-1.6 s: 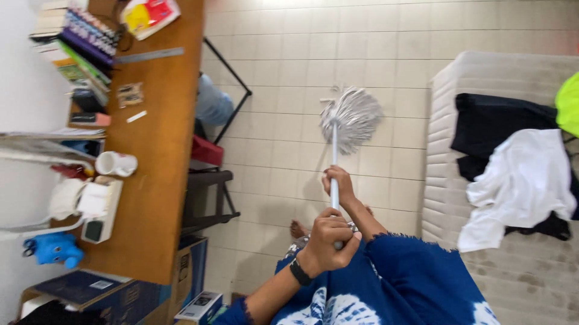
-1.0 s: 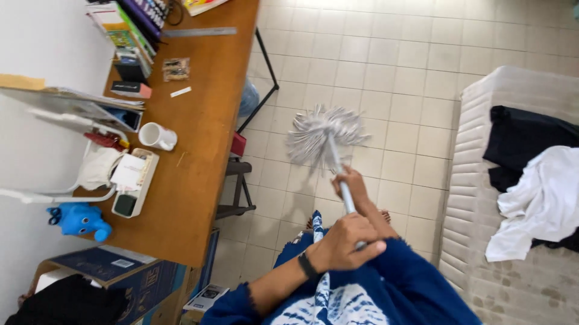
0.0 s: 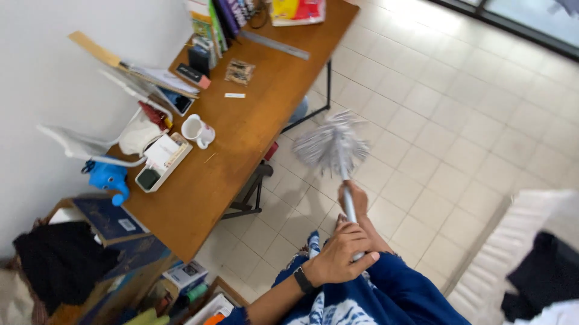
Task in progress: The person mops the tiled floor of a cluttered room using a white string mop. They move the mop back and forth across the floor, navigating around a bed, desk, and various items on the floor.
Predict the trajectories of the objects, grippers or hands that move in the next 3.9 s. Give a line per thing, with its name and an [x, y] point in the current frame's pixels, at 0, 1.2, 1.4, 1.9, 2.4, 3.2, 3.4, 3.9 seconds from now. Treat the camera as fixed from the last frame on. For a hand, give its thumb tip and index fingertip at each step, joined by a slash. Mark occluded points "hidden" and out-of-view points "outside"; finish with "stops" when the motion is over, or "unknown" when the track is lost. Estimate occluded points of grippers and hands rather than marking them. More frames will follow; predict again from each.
white string mop: [343, 162] [382, 162] [340, 186] [300, 237] [406, 254] [544, 292] outside outside
left hand: [378, 254]/[364, 257] [388, 250]/[371, 260] [359, 289]/[342, 299] outside outside outside outside outside
right hand: [341, 185]/[341, 182] [367, 191]/[369, 187] [334, 211]/[338, 207] [309, 253]/[310, 252] [385, 262]/[387, 259] [477, 293]/[479, 289] [473, 310]/[474, 321] [479, 315]/outside

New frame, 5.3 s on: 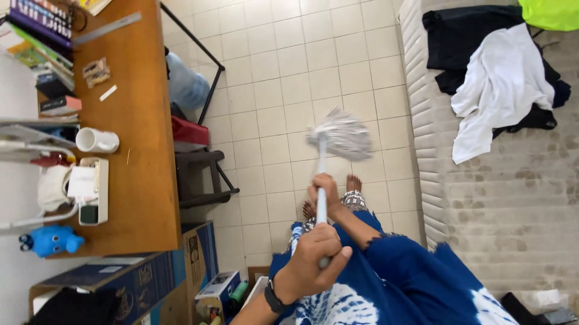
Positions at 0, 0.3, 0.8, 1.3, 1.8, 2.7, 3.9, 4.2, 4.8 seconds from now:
white string mop: [322, 155] [309, 163] [398, 111] [321, 147] [374, 92] [204, 147] [176, 60] [200, 67] [147, 199]
left hand: [349, 246]/[331, 263] [379, 253]/[360, 264] [417, 192]/[398, 207] [447, 191]/[433, 205] [420, 179]/[403, 193] [244, 208]/[236, 215] [202, 57]/[203, 80] [217, 107]/[216, 128] [163, 242]/[174, 248]
right hand: [312, 180]/[318, 197] [314, 193]/[318, 196] [371, 144]/[373, 151] [327, 176]/[327, 179] [364, 131]/[362, 136] [246, 170]/[246, 173] [221, 98]/[220, 100] [238, 108]/[237, 107] [199, 210]/[216, 211]

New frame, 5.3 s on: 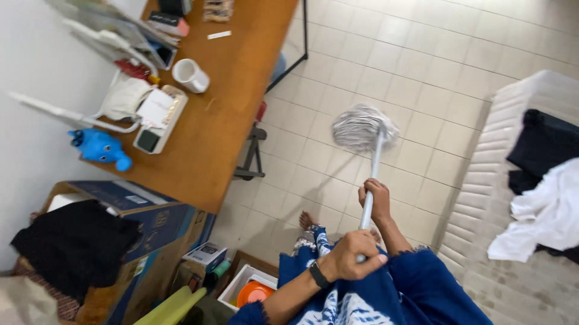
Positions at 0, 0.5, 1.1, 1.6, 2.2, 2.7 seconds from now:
white string mop: [377, 153] [398, 211] [522, 190] [557, 232] [561, 210] [518, 301]
left hand: [386, 257]/[366, 264] outside [548, 299]/[522, 304] outside outside outside
right hand: [362, 186]/[362, 191] [367, 229]/[379, 233] [451, 208]/[458, 218] [466, 246]/[486, 253] [477, 221]/[479, 228] [424, 269]/[428, 282]

